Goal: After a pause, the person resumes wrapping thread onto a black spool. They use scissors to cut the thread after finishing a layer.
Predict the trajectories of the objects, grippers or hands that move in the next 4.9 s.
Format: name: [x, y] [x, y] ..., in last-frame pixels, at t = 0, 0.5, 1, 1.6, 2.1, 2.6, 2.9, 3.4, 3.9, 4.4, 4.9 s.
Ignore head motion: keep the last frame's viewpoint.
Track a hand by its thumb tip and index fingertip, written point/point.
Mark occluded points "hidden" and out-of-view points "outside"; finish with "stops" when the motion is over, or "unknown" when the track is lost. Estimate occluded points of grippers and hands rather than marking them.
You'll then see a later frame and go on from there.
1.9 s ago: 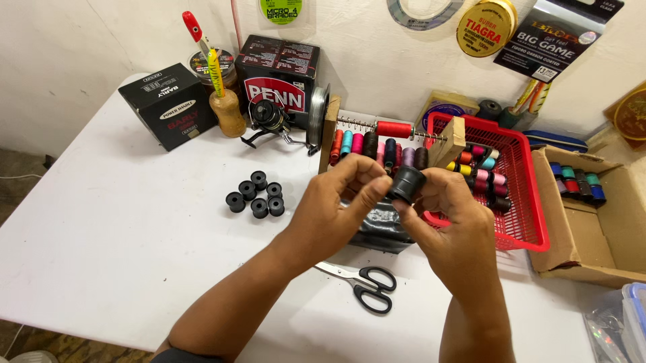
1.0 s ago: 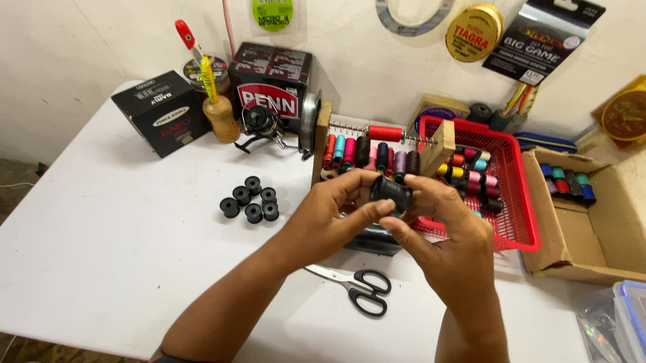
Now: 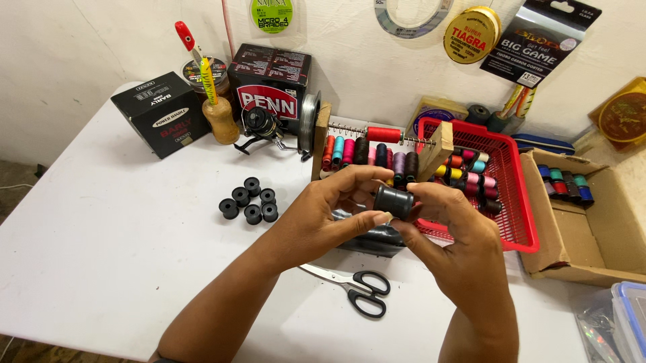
left hand: [385, 217]/[394, 177] [382, 219]/[393, 184] [380, 221]/[390, 186] [383, 219]/[388, 190] [376, 219]/[391, 187] [387, 225]/[390, 185] [384, 214]/[383, 186] [382, 210]/[374, 202] [379, 208]/[375, 203] [384, 216]/[390, 178] [382, 215]/[387, 180]
right hand: [396, 226]/[411, 189] [397, 227]/[410, 189] [398, 229]/[413, 188] [399, 227]/[410, 192] [395, 235]/[410, 191] [402, 227]/[417, 189] [401, 225]/[417, 188] [400, 222]/[417, 187] [400, 222]/[418, 184] [398, 225]/[419, 186] [398, 227]/[425, 194]

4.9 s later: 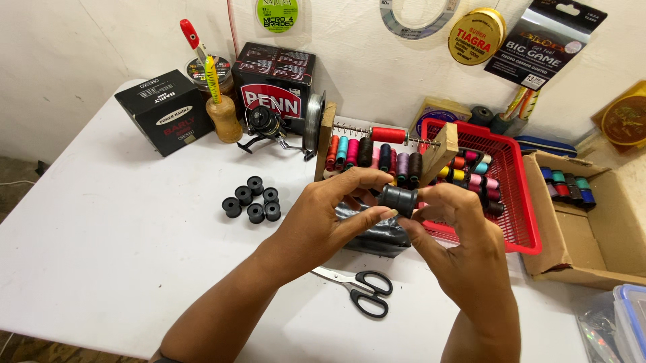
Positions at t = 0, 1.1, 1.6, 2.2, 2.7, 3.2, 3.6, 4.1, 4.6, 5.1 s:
black plastic spool: [398, 200] [375, 200] [326, 215] [308, 170] [266, 120] [317, 135] [322, 149] [334, 150] stops
black-handled scissors: [352, 283] [352, 283] [350, 284] [351, 283] [362, 295] [410, 184] [364, 170] [375, 171] [380, 172] [381, 175]
left hand: [389, 215]/[393, 180] [391, 223]/[391, 181] [338, 230]/[336, 200] [294, 170]/[325, 153] [244, 115]/[286, 100] [305, 134]/[331, 122] [322, 153]/[349, 130] [332, 158]/[353, 133] [338, 163]/[360, 133] [337, 165]/[360, 132]
right hand: [404, 227]/[430, 195] [389, 217]/[389, 212] [368, 302]/[368, 281] [377, 298]/[360, 277] [379, 321]/[367, 296] [380, 231]/[411, 162] [347, 218]/[372, 162] [357, 216]/[384, 162] [359, 217]/[388, 162] [368, 213]/[387, 170]

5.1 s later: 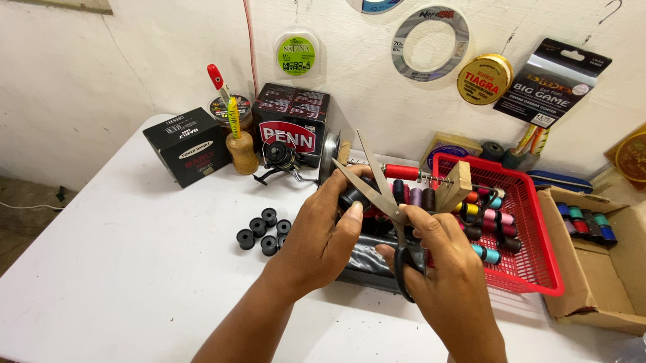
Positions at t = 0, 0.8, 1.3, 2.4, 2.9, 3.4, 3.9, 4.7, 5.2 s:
black plastic spool: [355, 196] [353, 194] [364, 194] [363, 194] [362, 191] [366, 194] stops
black-handled scissors: [399, 217] [400, 219] [413, 214] [407, 217] [408, 217] [407, 215] [410, 216] [409, 218] [445, 214]
left hand: [356, 207]/[377, 174] [353, 205]/[372, 175] [367, 207]/[374, 175] [366, 206]/[380, 172] [365, 203]/[373, 169] [368, 209]/[383, 173] stops
right hand: [384, 251]/[402, 208] [387, 251]/[407, 209] [388, 260]/[411, 210] [385, 252]/[409, 212] [389, 251]/[412, 214] [380, 256]/[411, 208] [383, 253]/[413, 208] [387, 249]/[414, 214] [409, 257]/[437, 210]

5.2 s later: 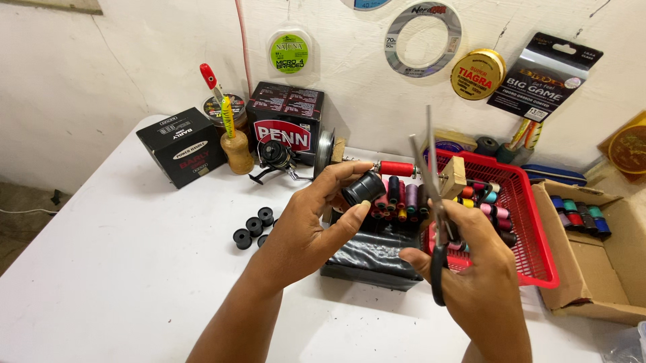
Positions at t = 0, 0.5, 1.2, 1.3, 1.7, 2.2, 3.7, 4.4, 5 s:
black plastic spool: [363, 189] [366, 196] [367, 195] [367, 196] [351, 185] [206, 199] [370, 204] [390, 219] [390, 238]
black-handled scissors: [438, 210] [409, 212] [410, 214] [410, 215] [486, 211] [513, 212] hidden [520, 353] outside
left hand: [363, 206]/[374, 168] [372, 214]/[383, 174] [370, 214]/[378, 175] [371, 215]/[379, 176] [354, 211]/[351, 159] [189, 239]/[203, 154] [379, 227]/[364, 181] [393, 238]/[383, 211] [384, 250]/[392, 223]
right hand: [404, 253]/[431, 206] [385, 253]/[412, 202] [388, 248]/[413, 212] [389, 248]/[412, 214] [443, 239]/[478, 193] [470, 240]/[505, 199] unknown

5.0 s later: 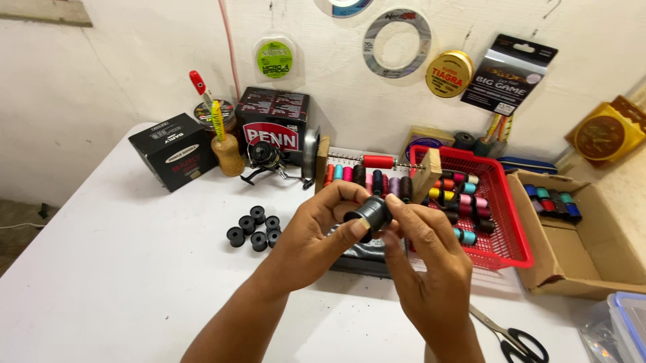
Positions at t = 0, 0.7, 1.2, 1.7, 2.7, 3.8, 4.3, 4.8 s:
black plastic spool: [369, 217] [362, 195] [360, 193] [354, 190] [353, 209] [354, 208] [353, 205] [360, 200]
black-handled scissors: [502, 333] [496, 328] [497, 338] [498, 347] [392, 223] [396, 231] [438, 250] [499, 335]
left hand: [363, 225]/[371, 204] [346, 190]/[371, 187] [336, 181]/[366, 177] [336, 184]/[356, 182] [350, 224]/[366, 194] [352, 226]/[368, 199] [350, 216]/[368, 193] [347, 193]/[366, 196]
right hand: [390, 234]/[396, 199] [495, 324]/[502, 310] unknown

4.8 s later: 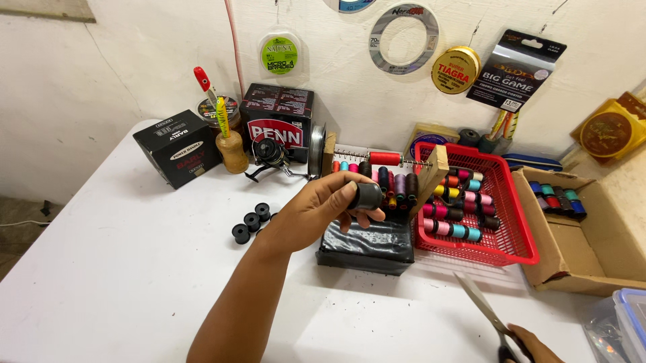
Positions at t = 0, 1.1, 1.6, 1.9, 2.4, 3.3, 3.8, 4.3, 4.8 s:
black plastic spool: [366, 196] [364, 188] [368, 193] [369, 197] [423, 206] [511, 221] [420, 224] [402, 235] [407, 241]
black-handled scissors: [502, 331] [503, 328] [504, 316] stops
left hand: [353, 188]/[372, 192] [348, 178]/[372, 190] [350, 177]/[383, 203] [352, 180]/[389, 199] [296, 164]/[314, 156] [368, 226]/[364, 219] [413, 232]/[415, 199] [403, 240]/[405, 220] [408, 243]/[406, 225]
right hand: [505, 359]/[504, 320] [511, 357]/[509, 316] [471, 297]/[474, 274] [388, 242]/[409, 200] [410, 219]/[438, 197] [498, 237]/[531, 213] [425, 246]/[434, 213] [407, 258]/[411, 221] [406, 260]/[416, 228]

